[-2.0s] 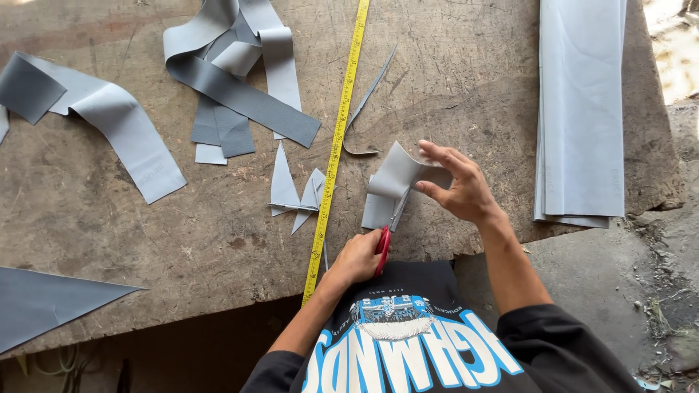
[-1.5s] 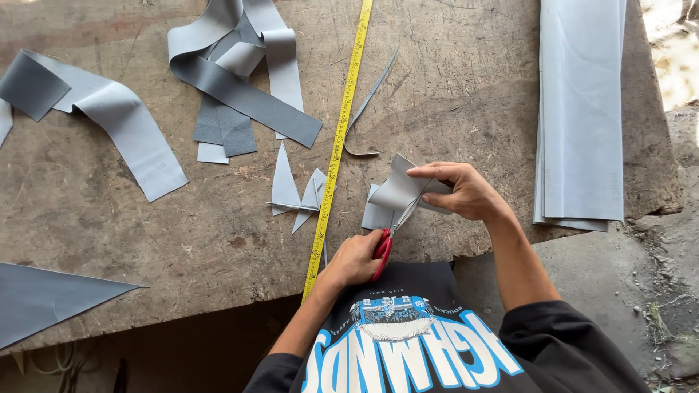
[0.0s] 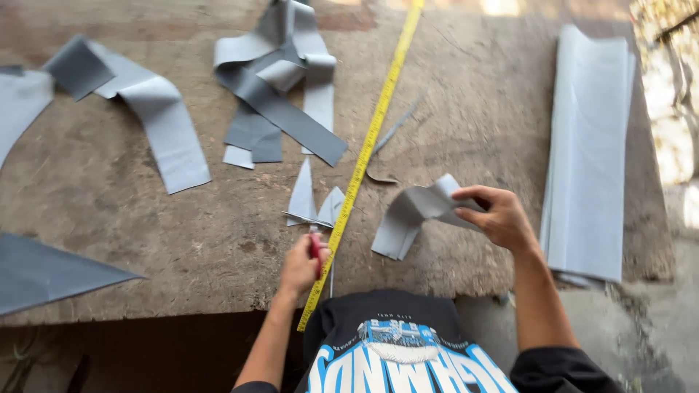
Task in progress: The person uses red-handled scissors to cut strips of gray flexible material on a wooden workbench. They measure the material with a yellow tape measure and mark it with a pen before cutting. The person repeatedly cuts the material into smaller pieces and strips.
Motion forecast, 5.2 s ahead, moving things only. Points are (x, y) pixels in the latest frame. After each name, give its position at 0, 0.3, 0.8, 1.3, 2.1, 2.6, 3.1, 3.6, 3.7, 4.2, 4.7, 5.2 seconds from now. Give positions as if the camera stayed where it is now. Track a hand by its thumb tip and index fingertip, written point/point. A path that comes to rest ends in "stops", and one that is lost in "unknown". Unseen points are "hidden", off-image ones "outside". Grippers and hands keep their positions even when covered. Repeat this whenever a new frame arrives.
red-handled scissors: (315, 240) (184, 247) (187, 243) (189, 246) (185, 244) (221, 242) (231, 253) (408, 261) (410, 258) (403, 267) (406, 292) (419, 337)
short gray strip: (421, 207) (443, 151) (271, 76) (276, 78) (276, 78) (276, 78) (276, 78) (276, 78) (276, 78) (276, 78) (276, 78) hidden
long light gray strip: (147, 100) (147, 100) (147, 100) (157, 110) (438, 203) (431, 215) (477, 143) (454, 155) (448, 152) (440, 164) (438, 192) (438, 230)
left hand: (330, 252)/(321, 239) (201, 253)/(184, 258) (198, 249)/(177, 252) (203, 250)/(180, 251) (201, 253)/(175, 253) (236, 254)/(208, 250) (253, 249)/(241, 249) (415, 293)/(410, 262) (418, 293)/(411, 263) (407, 295)/(399, 283) (415, 318)/(405, 307) (427, 364)/(417, 351)
right hand: (457, 214)/(454, 195) (449, 124)/(443, 106) (251, 70)/(250, 37) (225, 155)/(216, 151) (498, 280)/(492, 263) (458, 288)/(458, 277) (502, 157)/(515, 120) (451, 204)/(462, 175) (445, 211)/(455, 183) (423, 237)/(429, 213) (422, 261)/(424, 235) (432, 303)/(430, 275)

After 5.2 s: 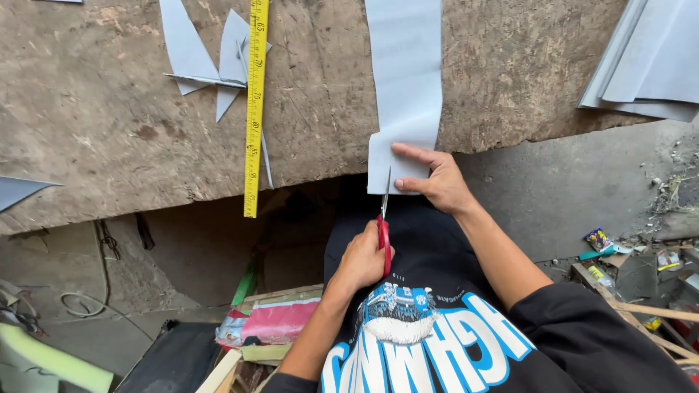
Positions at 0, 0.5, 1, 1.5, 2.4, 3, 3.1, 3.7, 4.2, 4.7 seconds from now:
red-handled scissors: (383, 221) (391, 241) (390, 240) (390, 235) (393, 233) (398, 232) (399, 232) (396, 228) stops
long light gray strip: (406, 76) (399, 114) (394, 124) (396, 125) (396, 114) (400, 107) stops
left hand: (388, 252)/(382, 232) (398, 269)/(389, 249) (397, 266)/(394, 249) (399, 260)/(397, 244) (403, 257)/(401, 243) (412, 256)/(408, 245) (414, 255)/(410, 243) (408, 254)/(406, 240) stops
right hand: (394, 187)/(396, 148) (398, 213)/(396, 174) (395, 217)/(391, 180) (398, 212)/(395, 177) (400, 212)/(397, 181) (405, 199)/(404, 170) (406, 197)/(404, 167) (404, 207)/(400, 177) (404, 209)/(398, 182) (406, 202)/(402, 175)

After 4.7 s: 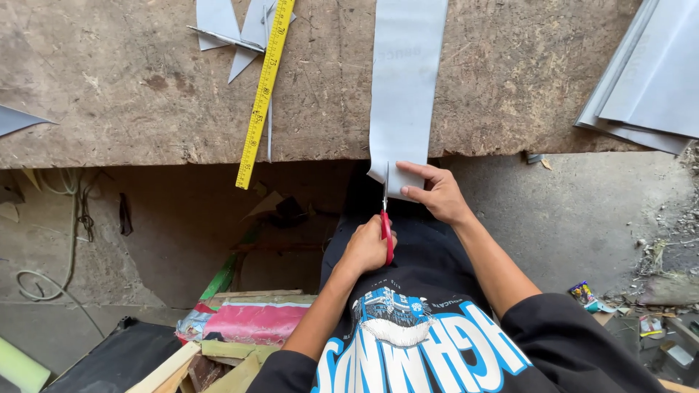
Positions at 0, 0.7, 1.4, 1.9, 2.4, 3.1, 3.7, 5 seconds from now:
red-handled scissors: (386, 214) (388, 216) (388, 213) (389, 214) (388, 214) (388, 207) (385, 205) (386, 200)
long light gray strip: (404, 93) (406, 89) (405, 87) (405, 93) (404, 101) (403, 105) (404, 109) (408, 121)
right hand: (400, 190)/(400, 163) (398, 187)/(400, 158) (399, 190)/(398, 162) (399, 187)/(399, 160) (399, 183)/(400, 157) (398, 179)/(399, 153) stops

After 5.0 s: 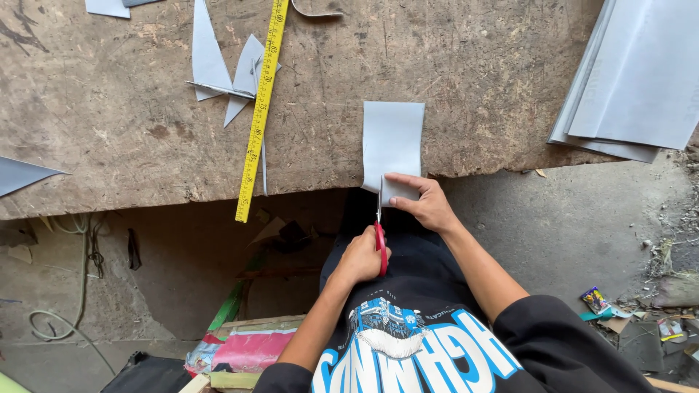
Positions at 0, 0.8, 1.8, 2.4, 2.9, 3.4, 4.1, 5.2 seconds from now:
red-handled scissors: (379, 224) (381, 225) (380, 223) (379, 220) (378, 214) (374, 204) (311, 158) (265, 183)
long light gray strip: (392, 151) (391, 155) (392, 167) (391, 173) (392, 177) (392, 174) (459, 25) (467, 25)
left hand: (383, 253)/(383, 239) (388, 253)/(385, 239) (388, 248)/(385, 237) (385, 247)/(385, 234) (387, 242)/(387, 231) (382, 231)/(383, 221) (343, 174)/(336, 167) (299, 184)/(291, 184)
right hand: (389, 201)/(387, 175) (391, 196)/(391, 172) (391, 200)/(390, 174) (389, 200)/(389, 172) (389, 199)/(389, 167) (387, 198)/(385, 165) outside (467, 59)/(498, 36)

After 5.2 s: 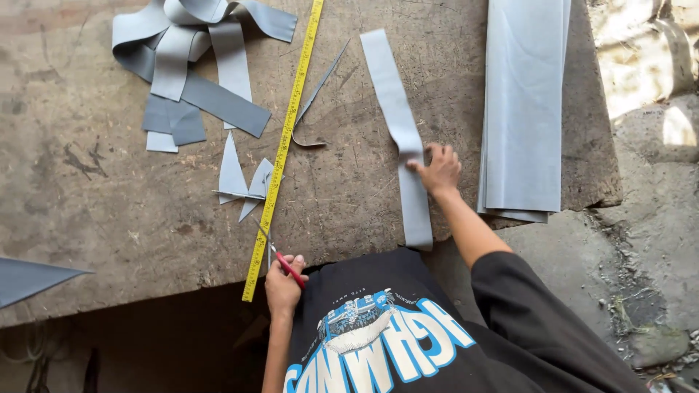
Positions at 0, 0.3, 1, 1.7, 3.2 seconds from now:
red-handled scissors: (277, 255) (271, 280) (257, 269) (144, 243) (122, 212)
long light gray strip: (407, 144) (421, 113) (411, 135) (356, 174) (327, 161)
long dark gray strip: (214, 98) (214, 98) (214, 98) (214, 98) (180, 84)
left hand: (301, 257)/(294, 259) (290, 274)/(291, 280) (276, 260)/(275, 272) (174, 237)/(155, 238) (238, 90)/(247, 102)
right hand: (411, 163)/(428, 149) (419, 133)/(441, 124) (421, 163)/(431, 133) (372, 185)/(367, 158) (341, 128)/(345, 132)

